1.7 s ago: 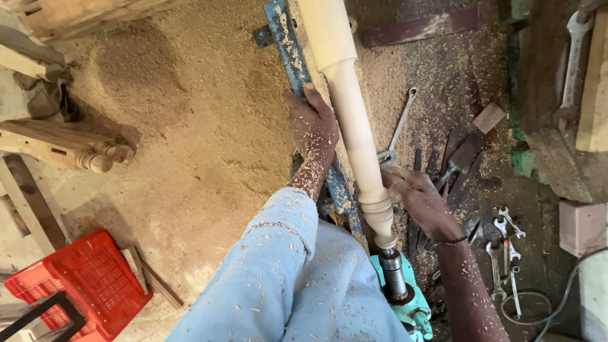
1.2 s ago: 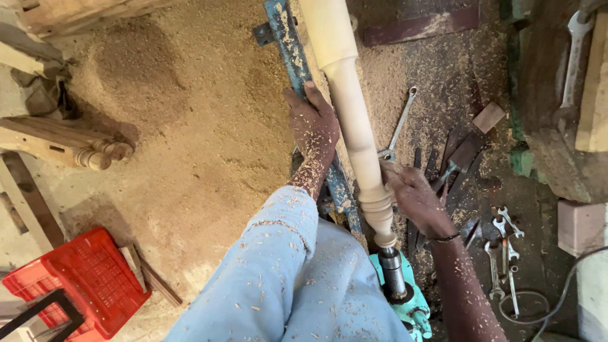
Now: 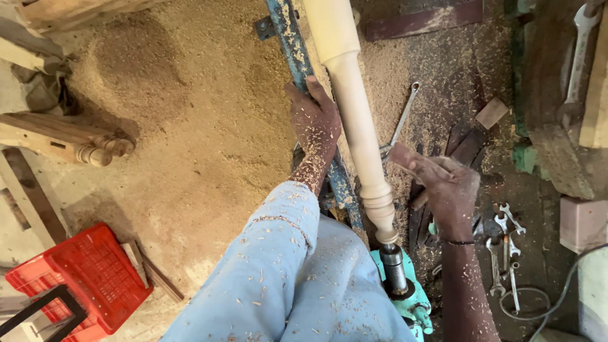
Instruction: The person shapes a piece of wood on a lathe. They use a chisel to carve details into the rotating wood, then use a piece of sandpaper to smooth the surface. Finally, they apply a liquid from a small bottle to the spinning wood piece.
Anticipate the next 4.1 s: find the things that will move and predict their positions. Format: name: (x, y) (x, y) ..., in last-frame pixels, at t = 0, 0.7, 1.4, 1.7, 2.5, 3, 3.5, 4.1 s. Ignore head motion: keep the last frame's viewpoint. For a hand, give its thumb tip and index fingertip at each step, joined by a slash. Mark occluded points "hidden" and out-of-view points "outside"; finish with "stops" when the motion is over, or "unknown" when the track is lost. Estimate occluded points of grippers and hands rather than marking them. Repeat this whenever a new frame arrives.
folded piece of reddish sandpaper: (404, 158) (394, 170) (388, 178) (387, 177) (386, 177) (386, 181) stops
right hand: (418, 163)/(420, 159) (402, 169)/(398, 167) (394, 181)/(380, 173) (394, 181)/(380, 173) (392, 179)/(379, 171) (395, 187)/(381, 173) (395, 188)/(384, 179) (394, 186)/(384, 179)

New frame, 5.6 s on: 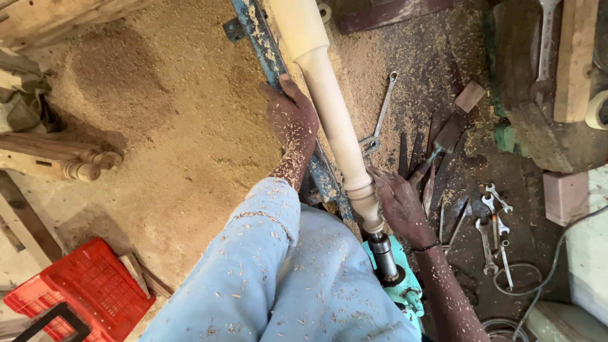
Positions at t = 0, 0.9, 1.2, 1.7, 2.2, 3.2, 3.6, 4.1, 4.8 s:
folded piece of reddish sandpaper: (373, 178) (375, 176) (376, 174) (378, 174) (376, 174) (357, 121) (323, 60) (394, 126) (368, 100)
left hand: (286, 74)/(273, 84) (286, 74)/(265, 83) (286, 74)/(265, 83) (285, 71)/(263, 82) (285, 70)/(260, 80) (291, 71)/(272, 81) (288, 68)/(266, 81) (297, 61)/(276, 69) (359, 122)/(335, 112)
right hand: (380, 186)/(371, 170) (385, 186)/(375, 167) (387, 187)/(376, 165) (389, 186)/(377, 168) (382, 178)/(371, 164) (357, 129)/(356, 108) (331, 92)/(322, 72) (417, 110)/(403, 103) (378, 104)/(387, 75)

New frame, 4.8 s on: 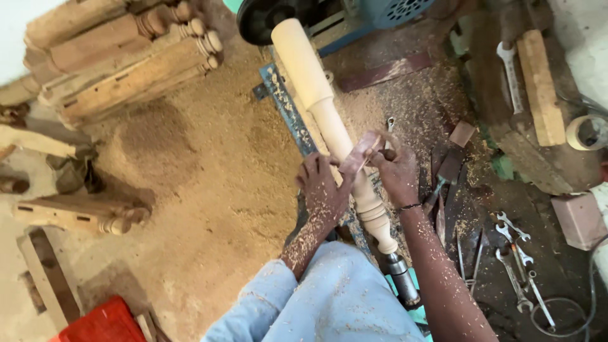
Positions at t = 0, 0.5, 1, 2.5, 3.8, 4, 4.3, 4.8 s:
folded piece of reddish sandpaper: (361, 153) (358, 165) (353, 179) (339, 148) (361, 200) (347, 172) (334, 145) (350, 185)
left hand: (354, 171)/(334, 163) (341, 173)/(334, 175) (344, 185)/(334, 187) (304, 136)/(289, 136) (300, 138)/(283, 141) (299, 142)/(288, 142) stops
right hand: (370, 156)/(375, 131) (367, 156)/(383, 133) (344, 176)/(358, 182) (327, 155)/(327, 158) (347, 211)/(353, 209) (337, 184)/(339, 184) (323, 153)/(324, 151) (336, 196)/(350, 187)

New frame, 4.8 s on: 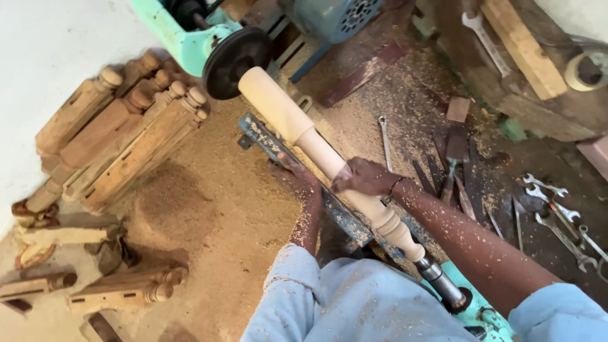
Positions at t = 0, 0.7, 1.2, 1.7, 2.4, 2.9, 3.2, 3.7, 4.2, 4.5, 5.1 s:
folded piece of reddish sandpaper: (343, 176) (435, 189) (444, 255) (433, 253) (442, 262) (418, 264) (417, 256) (427, 258) (528, 319) outside outside
left hand: (279, 154)/(273, 158) (350, 198)/(347, 181) (323, 186)/(315, 183) (326, 195)/(305, 194) (324, 205)/(325, 198) (342, 211)/(352, 207) (344, 207)/(346, 202) (313, 203)/(317, 174) (403, 170)/(387, 172) outside outside
right hand: (332, 190)/(345, 178) (416, 201)/(424, 196) (419, 258)/(434, 257) (409, 249)/(433, 249) (422, 247)/(437, 251) (403, 248)/(416, 249) (400, 241)/(417, 243) (403, 243)/(421, 243) (494, 307)/(521, 287) outside outside

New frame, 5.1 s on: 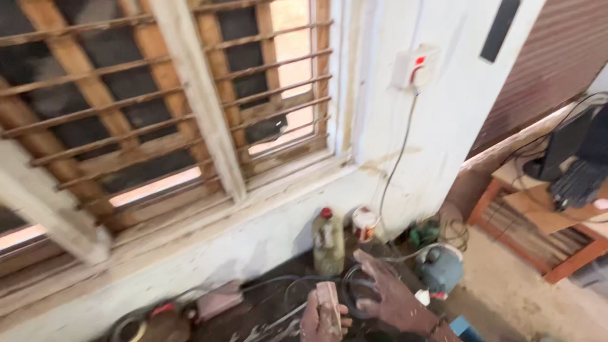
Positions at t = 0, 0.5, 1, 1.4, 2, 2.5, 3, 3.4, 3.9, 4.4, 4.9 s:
folded piece of reddish sandpaper: (328, 306) (402, 190) (388, 176) (352, 224) outside outside outside outside outside stops
left hand: (326, 293)/(329, 286) (401, 182)/(396, 176) (387, 174)/(387, 168) (355, 230)/(346, 236) outside outside outside outside outside outside outside
right hand: (359, 307)/(355, 252) (420, 118)/(427, 78) (404, 111)/(400, 102) (348, 221)/(348, 230) outside outside outside outside outside outside outside

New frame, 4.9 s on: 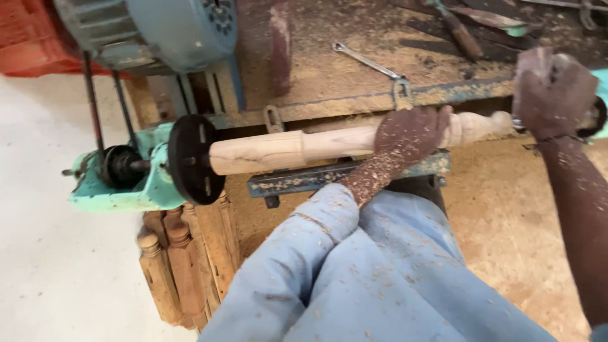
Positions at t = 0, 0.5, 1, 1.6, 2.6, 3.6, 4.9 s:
folded piece of reddish sandpaper: (534, 69) (540, 67) (537, 60) (537, 52) (557, 50) (555, 72) outside
pale turned wooden leg: (359, 142) (357, 138) (353, 136) (360, 128) (353, 121) (366, 137) (400, 88)
left hand: (437, 122)/(443, 104) (373, 126)/(359, 121) (369, 113)/(361, 116) (453, 109)/(428, 108) (424, 94)/(407, 107) (397, 141)/(370, 122) (432, 80)/(418, 81)
right hand: (534, 72)/(542, 85) (544, 73)/(543, 81) (542, 68)/(539, 75) (541, 64)/(538, 66) (542, 43)/(553, 63) (542, 65)/(552, 80) outside

